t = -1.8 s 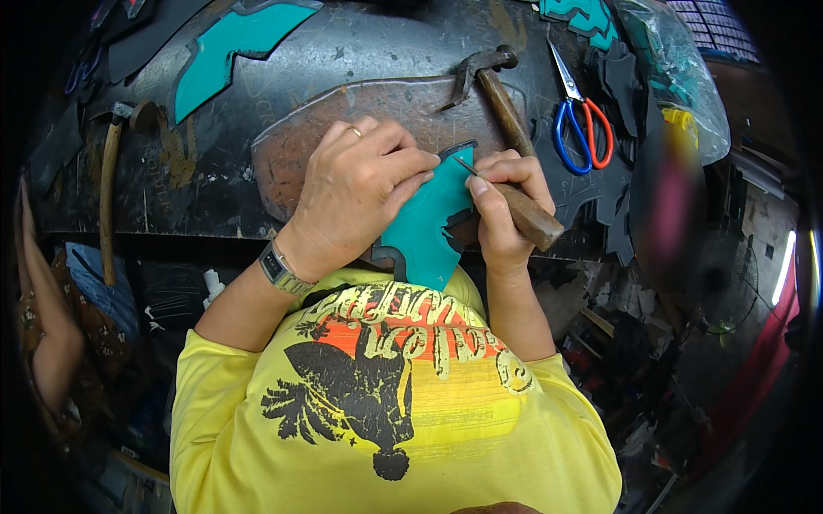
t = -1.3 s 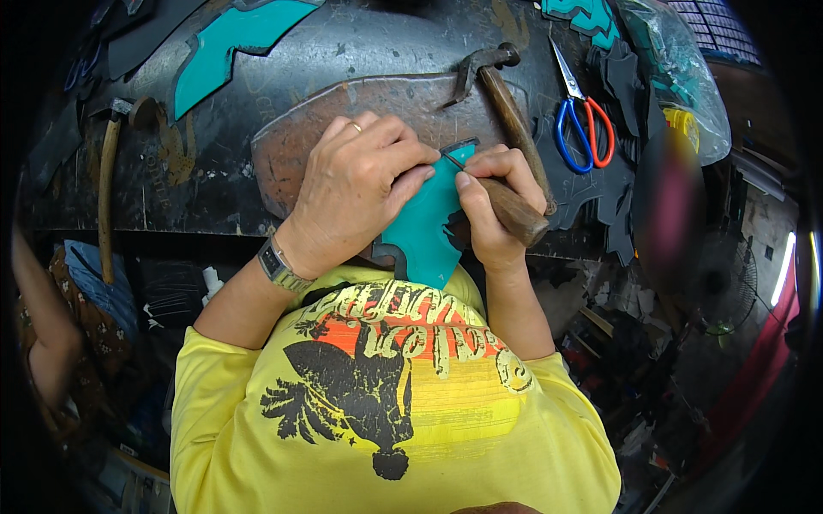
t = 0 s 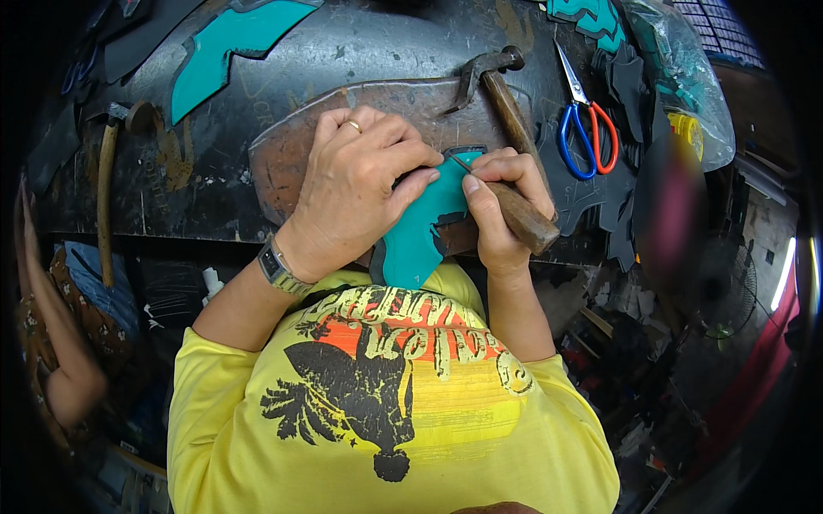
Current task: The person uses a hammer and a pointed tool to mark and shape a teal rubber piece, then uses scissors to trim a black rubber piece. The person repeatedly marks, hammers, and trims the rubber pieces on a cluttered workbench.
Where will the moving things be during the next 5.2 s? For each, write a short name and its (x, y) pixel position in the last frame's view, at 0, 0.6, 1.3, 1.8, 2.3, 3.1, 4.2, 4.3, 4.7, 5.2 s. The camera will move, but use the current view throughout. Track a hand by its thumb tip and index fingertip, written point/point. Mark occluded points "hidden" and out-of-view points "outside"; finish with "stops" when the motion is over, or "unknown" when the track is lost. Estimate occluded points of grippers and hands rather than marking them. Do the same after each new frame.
wooden-handled awl: (512, 208) (509, 207) (504, 209) (508, 207) (497, 210) (509, 210) (499, 208) (496, 209) (506, 210) (495, 212)
left hand: (426, 175)/(427, 162) (427, 176)/(427, 152) (423, 179)/(424, 161) (423, 179)/(428, 160) (422, 177)/(426, 158) (421, 183)/(425, 164) stops
right hand: (467, 182)/(479, 179) (464, 178)/(476, 175) (456, 184)/(469, 180) (462, 179)/(475, 177) (455, 181)/(465, 178) (462, 179)/(474, 176) (452, 181)/(464, 179) (452, 183)/(464, 180) (458, 183)/(468, 179) (451, 183)/(461, 180)

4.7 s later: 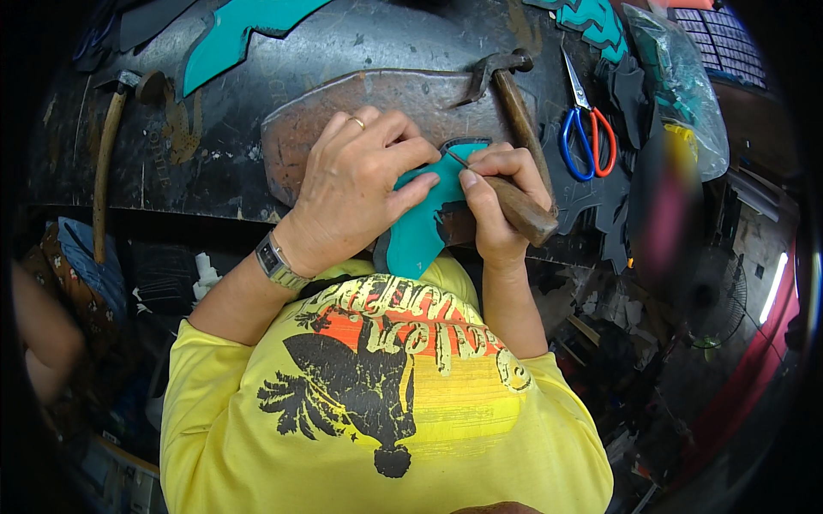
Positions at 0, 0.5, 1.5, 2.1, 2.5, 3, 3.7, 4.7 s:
teal rubber piece with black edging: (422, 206) (421, 207) (419, 203) (423, 201) (425, 199) (425, 202) (428, 204) (436, 195)
wooden-handled awl: (511, 202) (499, 204) (503, 202) (494, 211) (521, 201) (505, 206) (512, 211) (526, 148)
left hand: (424, 179)/(427, 159) (424, 176)/(428, 155) (413, 188)/(394, 161) (425, 178)/(436, 153) (426, 177)/(434, 156) (429, 178)/(434, 157) (428, 177)/(431, 161) (428, 173)/(428, 155)
right hand: (466, 174)/(476, 171) (458, 174)/(469, 171) (457, 165)/(467, 162) (456, 165)/(467, 167) (469, 168)/(479, 165) (458, 168)/(470, 168) (460, 174)/(471, 174) (517, 126)/(535, 109)

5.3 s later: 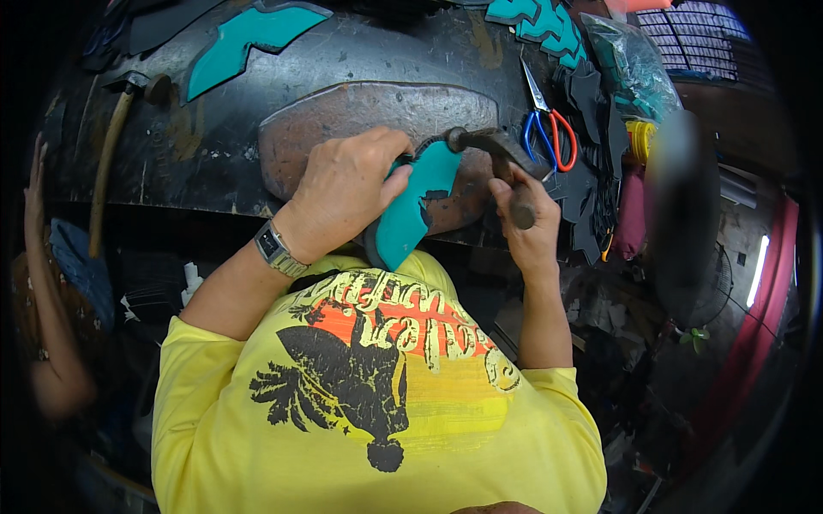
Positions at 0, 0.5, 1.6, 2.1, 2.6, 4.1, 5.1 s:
teal rubber piece with black edging: (411, 197) (411, 199) (412, 191) (410, 206) (417, 201) (406, 206) (385, 200)
wooden-handled awl: (521, 203) (525, 240) (524, 147) stops
cobbler's hammer with dark wooden handle: (503, 167) (518, 172) (605, 134) (472, 186) (508, 204) (472, 154) (472, 154)
left hand: (404, 172)/(400, 157) (405, 172)/(402, 157) (399, 175)/(391, 160) (395, 180)/(390, 166) (389, 199)/(399, 184) (390, 187)/(391, 174) (356, 176)/(367, 168)
right hand: (497, 184)/(506, 159) (500, 211)/(508, 174) (582, 137)/(606, 115) (460, 204)/(470, 162) (474, 220)/(487, 178) (416, 204)/(416, 171) (393, 228)/(397, 180)

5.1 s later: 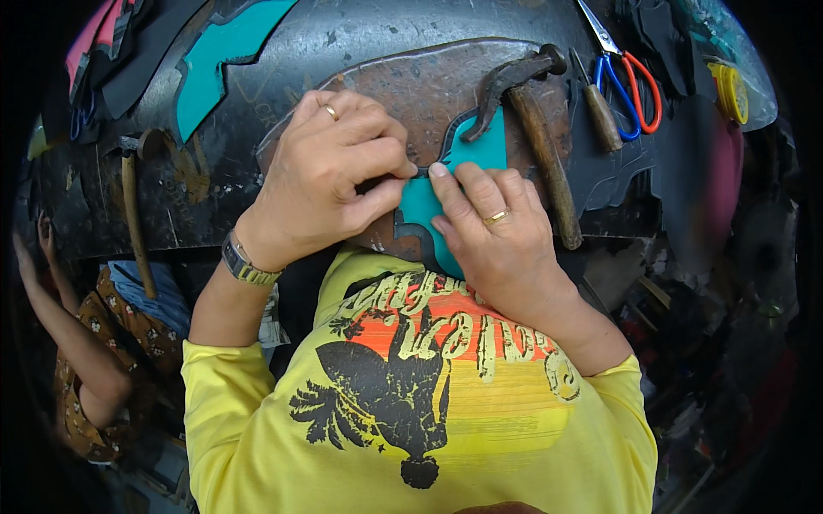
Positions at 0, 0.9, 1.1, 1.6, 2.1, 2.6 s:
left hand: (389, 177)/(397, 168) (384, 163)/(386, 154) (382, 161)/(388, 149) (379, 159)/(384, 106) (378, 160)/(381, 95) (378, 164)/(386, 103)
right hand: (447, 225)/(441, 171) (435, 220)/(422, 168) (437, 220)/(420, 171) (432, 220)/(417, 171) (437, 217)/(409, 169) (441, 224)/(409, 170)

